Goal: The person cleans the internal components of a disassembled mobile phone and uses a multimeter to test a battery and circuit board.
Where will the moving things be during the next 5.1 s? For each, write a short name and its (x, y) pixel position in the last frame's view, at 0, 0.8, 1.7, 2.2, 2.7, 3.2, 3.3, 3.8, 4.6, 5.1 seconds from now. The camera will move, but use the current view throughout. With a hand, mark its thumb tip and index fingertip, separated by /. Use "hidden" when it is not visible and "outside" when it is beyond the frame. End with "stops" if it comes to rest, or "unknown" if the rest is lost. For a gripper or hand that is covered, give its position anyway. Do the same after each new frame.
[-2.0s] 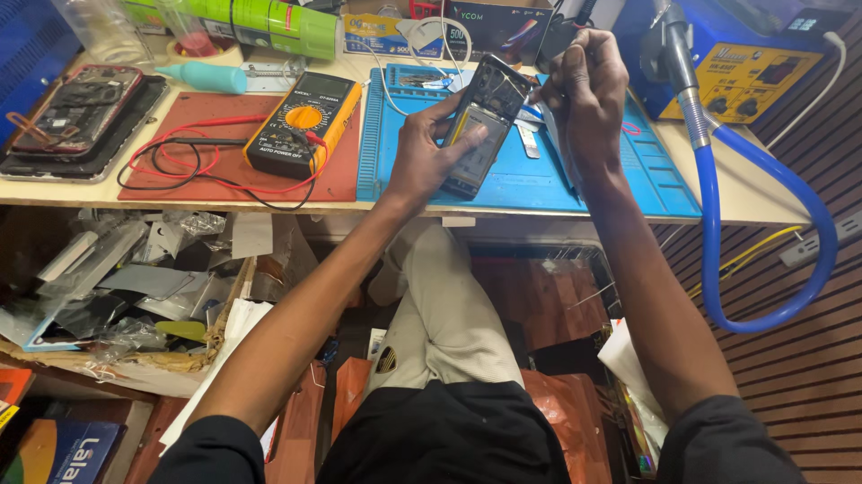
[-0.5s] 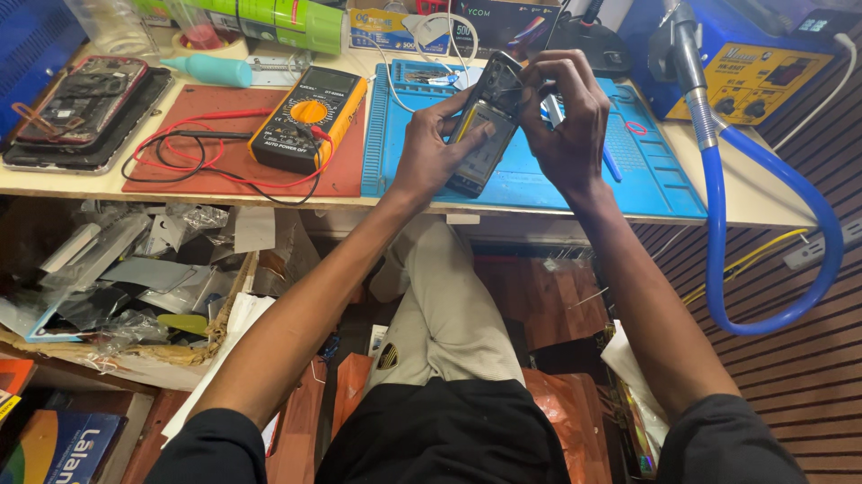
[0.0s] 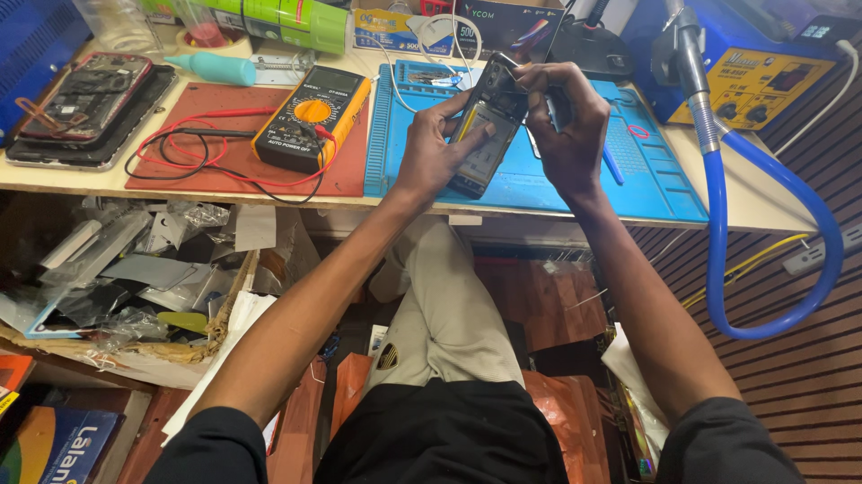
opened smartphone with yellow-edged battery: (486, 125) (470, 128) (452, 117) (464, 111) (465, 113) (468, 114) (468, 115) (469, 118) (479, 135) (485, 155)
red rubber band: (638, 132) (638, 132) hidden hidden hidden (511, 103) (511, 101) (512, 97) (590, 62) (527, 121)
left hand: (495, 129)/(490, 87) (478, 125)/(471, 90) (450, 117)/(453, 94) (468, 134)/(459, 83) (466, 120)/(462, 84) (477, 112)/(496, 109) (477, 111)/(498, 104) (478, 115)/(503, 107) (492, 124)/(510, 116) (514, 135)/(523, 100)
right hand: (531, 90)/(529, 84) (551, 85)/(549, 93) (607, 87)/(601, 61) (655, 126)/(652, 124) (627, 107)/(623, 93) (512, 110)/(516, 91) (514, 108)/(519, 89) (522, 118)/(509, 96) (582, 64)/(577, 60) (520, 136)/(530, 116)

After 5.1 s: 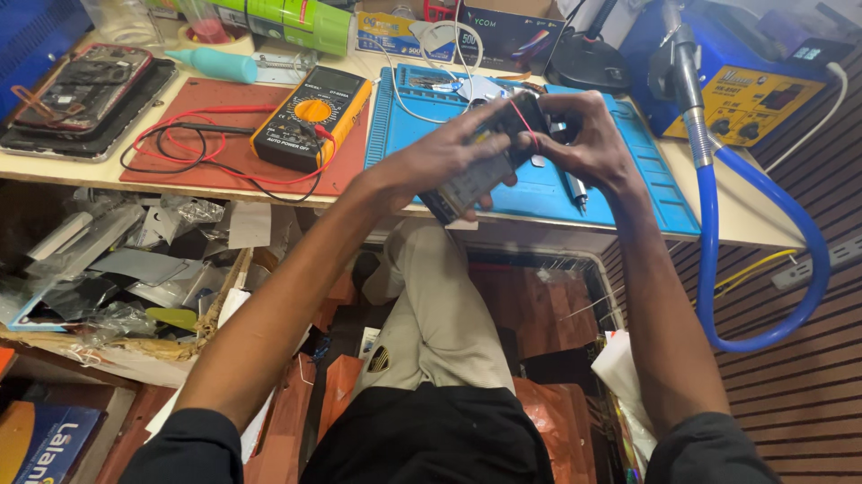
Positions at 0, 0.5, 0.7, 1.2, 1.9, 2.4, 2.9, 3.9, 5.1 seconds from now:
opened smartphone with yellow-edged battery: (482, 156) (448, 110) (454, 124) (460, 186) (462, 106) (507, 131) (492, 126) (478, 113) (426, 116)
red rubber band: (525, 124) (495, 60) (505, 80) (509, 157) (497, 65) (534, 117) (522, 108) (500, 92) (436, 61)
left hand: (511, 136)/(521, 103) (447, 73)/(477, 84) (462, 88)/(493, 106) (488, 172)/(486, 188) (464, 91)/(485, 76) (500, 142)/(522, 109) (460, 148)/(485, 96) (492, 126)/(496, 84) (402, 35)/(452, 78)
right hand: (517, 138)/(528, 118) (612, 91)/(610, 128) (548, 128)/(542, 143) (527, 126)/(515, 147) (646, 68)/(558, 122) (596, 70)/(527, 86) (513, 127)/(507, 112) (530, 89)/(521, 62) (476, 79)/(466, 70)

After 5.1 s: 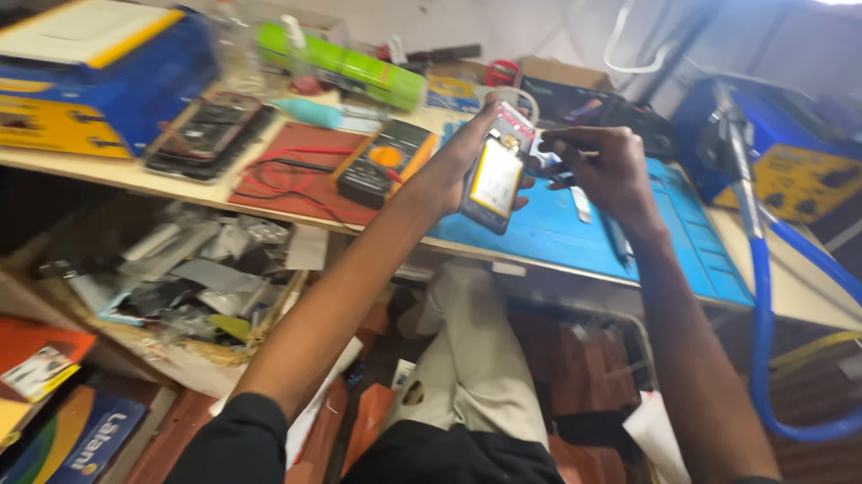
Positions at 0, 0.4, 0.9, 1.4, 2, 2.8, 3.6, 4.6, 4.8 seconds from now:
opened smartphone with yellow-edged battery: (500, 168) (397, 79) outside outside outside (494, 133) (493, 162) stops
red rubber band: (516, 122) (410, 31) outside outside outside (512, 91) (507, 123) stops
bunch of colored rubber bands: hidden hidden hidden hidden outside (530, 162) (541, 154) (539, 173) (539, 173)
left hand: (490, 99)/(527, 138) outside/(424, 44) outside outside outside (517, 80)/(519, 90) (512, 141)/(525, 150) (509, 144)/(528, 145) (517, 144)/(534, 141)
right hand: (553, 142)/(544, 133) (445, 30)/(428, 22) (331, 2)/outside (295, 29)/(293, 14) outside (537, 164)/(530, 155) (546, 156)/(545, 143) (551, 141)/(551, 133) (544, 142)/(542, 134)

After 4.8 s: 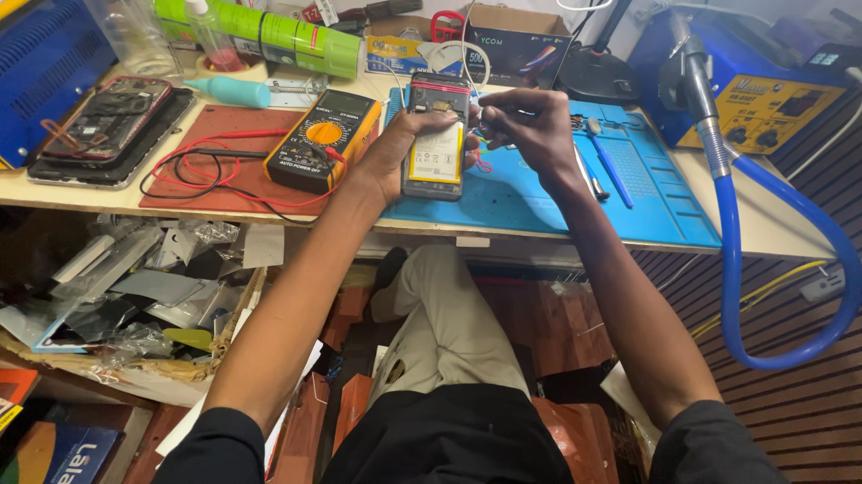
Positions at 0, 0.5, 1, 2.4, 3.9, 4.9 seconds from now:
opened smartphone with yellow-edged battery: (435, 137) (445, 133) (418, 108) (452, 167) (454, 182) (425, 126)
red rubber band: (439, 89) (448, 80) (383, 63) (416, 211) (417, 219) (410, 177)
red rubber band: (478, 113) (529, 60) (472, 134) (499, 119) (496, 136) (440, 70)
left hand: (454, 117)/(473, 111) (468, 112)/(486, 99) (423, 77)/(417, 46) (482, 145)/(500, 124) (481, 165)/(492, 166) (431, 111)/(458, 96)
right hand: (484, 111)/(481, 102) (541, 79)/(522, 54) (466, 125)/(464, 140) (501, 134)/(506, 150) (511, 121)/(507, 138) (493, 132)/(481, 121)

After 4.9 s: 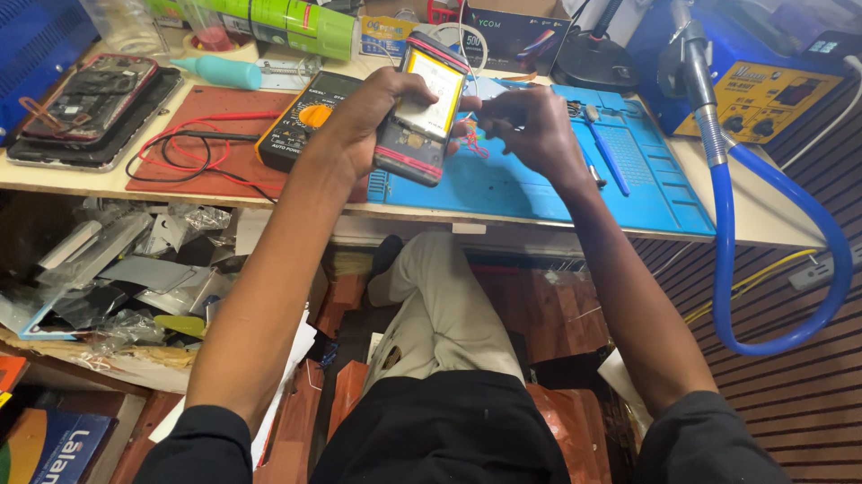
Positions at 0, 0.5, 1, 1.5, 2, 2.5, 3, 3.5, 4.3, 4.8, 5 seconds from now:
opened smartphone with yellow-edged battery: (423, 110) (441, 128) (456, 122) (467, 130) (454, 120) (471, 155) (471, 208) (433, 103) (483, 72) (500, 111) (505, 116)
red rubber band: (407, 163) (434, 175) (446, 174) (431, 191) (427, 179) (418, 206) (424, 227) (406, 164) (460, 98) hidden hidden
red rubber band: (439, 52) (451, 78) (467, 66) (500, 82) (483, 70) (525, 108) (529, 189) (458, 43) (502, 57) (522, 104) (530, 109)
red rubber band: hidden hidden (501, 91) (549, 70) (511, 100) (490, 96) (469, 92) (449, 88) hidden hidden hidden
left hand: (430, 94)/(458, 80) (457, 104)/(472, 115) (471, 96)/(488, 93) (491, 124)/(490, 113) (480, 115)/(477, 110) (499, 141)/(508, 156) (498, 218)/(498, 218) (455, 89)/(467, 98) (491, 103)/(496, 64) (477, 130)/(476, 96) (474, 120)/(472, 104)
right hand: (492, 119)/(480, 107) (492, 141)/(488, 126) (506, 98)/(501, 87) (594, 54)/(567, 61) (527, 146)/(509, 156) (514, 135)/(506, 122) (520, 153)/(499, 150) (514, 141)/(507, 145) (608, 17)/(503, 71) (564, 35)/(514, 71) (565, 42)/(520, 76)

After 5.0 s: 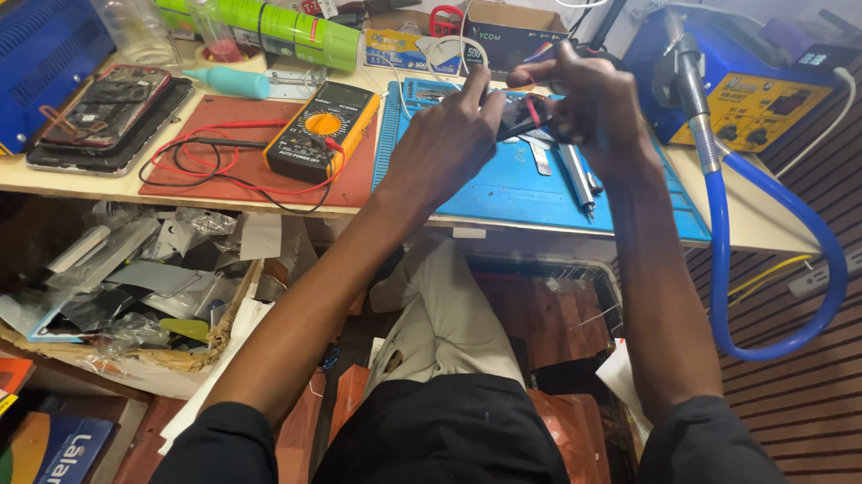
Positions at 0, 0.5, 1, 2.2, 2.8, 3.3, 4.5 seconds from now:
opened smartphone with yellow-edged battery: (509, 118) (465, 82) (476, 113) (478, 133) (477, 136) (475, 135) (488, 64)
red rubber band: hidden hidden (453, 165) (470, 187) (469, 190) (471, 189) (491, 112)
red rubber band: (533, 112) (515, 87) (495, 60) (489, 79) (486, 81) (481, 81) (487, 13)
red rubber band: hidden hidden (484, 93) (480, 116) (478, 121) (474, 121) (487, 45)
left hand: (479, 123)/(477, 107) (463, 110)/(449, 81) (449, 63)/(498, 84) (451, 104)/(505, 107) (447, 109)/(501, 110) (445, 111)/(497, 109) (468, 17)/(500, 31)
right hand: (567, 46)/(524, 79) (452, 148)/(467, 129) (518, 67)/(529, 46) (507, 118)/(514, 91) (503, 118)/(508, 92) (502, 116)/(505, 91) (513, 35)/(508, 38)

